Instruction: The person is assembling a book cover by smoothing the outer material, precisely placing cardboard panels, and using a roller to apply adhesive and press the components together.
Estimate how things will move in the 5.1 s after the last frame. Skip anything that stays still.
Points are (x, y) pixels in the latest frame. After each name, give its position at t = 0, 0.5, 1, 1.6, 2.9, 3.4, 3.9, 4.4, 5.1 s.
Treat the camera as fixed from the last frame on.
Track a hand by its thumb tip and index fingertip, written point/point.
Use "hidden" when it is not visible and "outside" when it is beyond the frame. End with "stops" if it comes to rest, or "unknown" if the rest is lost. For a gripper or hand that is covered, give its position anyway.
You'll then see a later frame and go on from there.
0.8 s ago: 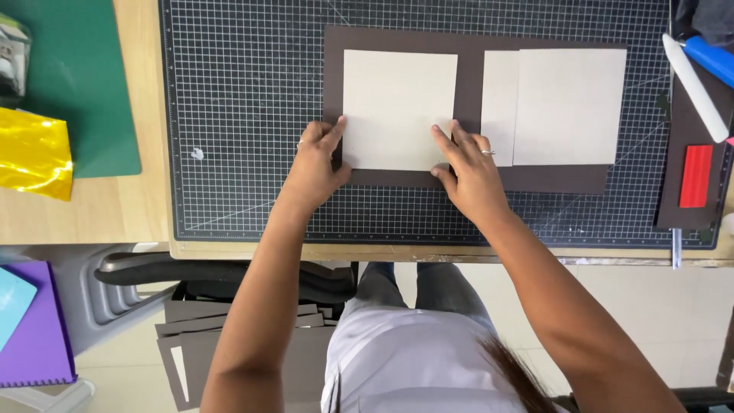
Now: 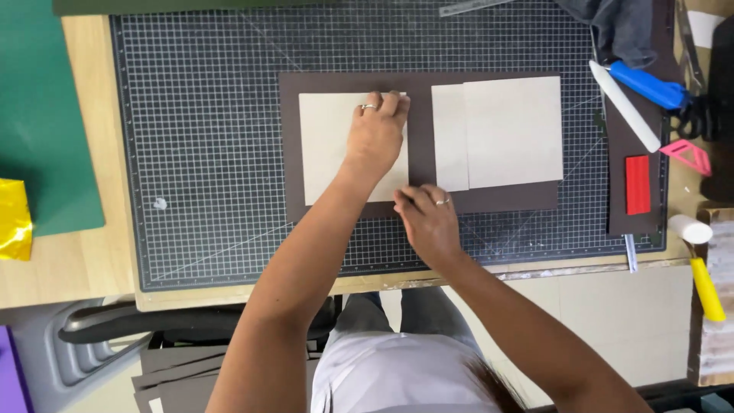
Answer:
narrow cardboard spine strip: (450, 138) (450, 138) (450, 138) (455, 177) (472, 229) (468, 234) (468, 236) (605, 292) (658, 238)
dark gray cloth rag: (614, 18) (614, 18) (614, 18) (614, 18) (614, 18) (614, 18) (614, 18) (614, 18) outside
left hand: (391, 133)/(403, 109) (355, 149)/(344, 108) (358, 141)/(333, 101) (449, 141)/(444, 118) (500, 271)/(507, 272) (501, 267)/(514, 266) (482, 274)/(529, 281) (656, 339)/(705, 236) (582, 2)/outside
right hand: (396, 207)/(394, 194) (398, 215)/(395, 198) (405, 220)/(395, 200) (467, 291)/(469, 287) (529, 293)/(539, 289) (526, 301)/(539, 296) (518, 306)/(531, 297) (526, 307)/(545, 296) (627, 259)/(633, 230)

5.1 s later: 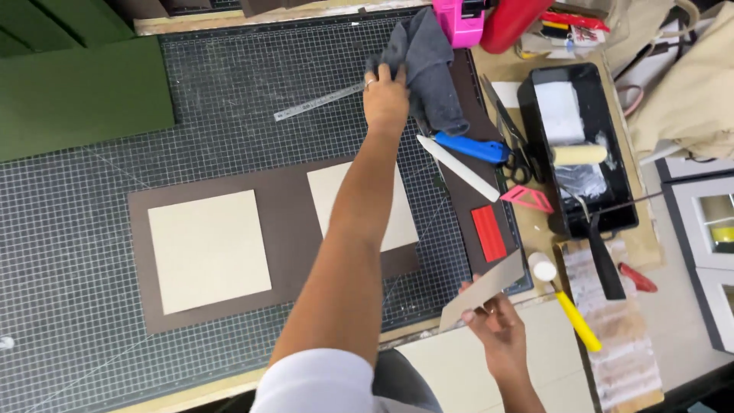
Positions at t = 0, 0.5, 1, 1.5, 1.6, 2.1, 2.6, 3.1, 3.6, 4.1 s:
narrow cardboard spine strip: (483, 289) (463, 281) (307, 260) (278, 234) (279, 235) (279, 232) (278, 231) (278, 230) (279, 227) (280, 224)
dark gray cloth rag: (427, 69) (417, 73) (346, 119) stops
left hand: (404, 86)/(402, 72) (397, 102)/(390, 59) (248, 210)/(251, 199) (249, 218)/(250, 208) (250, 216)/(250, 208) (252, 215)/(257, 202) (253, 215)/(259, 202) (253, 216)/(259, 202) (255, 218)/(261, 201) (271, 250)/(256, 199)
right hand: (465, 313)/(477, 279) (450, 305)/(458, 276) (293, 279)/(325, 244) (263, 253)/(295, 222) (264, 252)/(296, 221) (262, 247)/(295, 217) (258, 246)/(293, 217) (260, 247)/(294, 217) (260, 247)/(292, 216) (276, 250)/(298, 211)

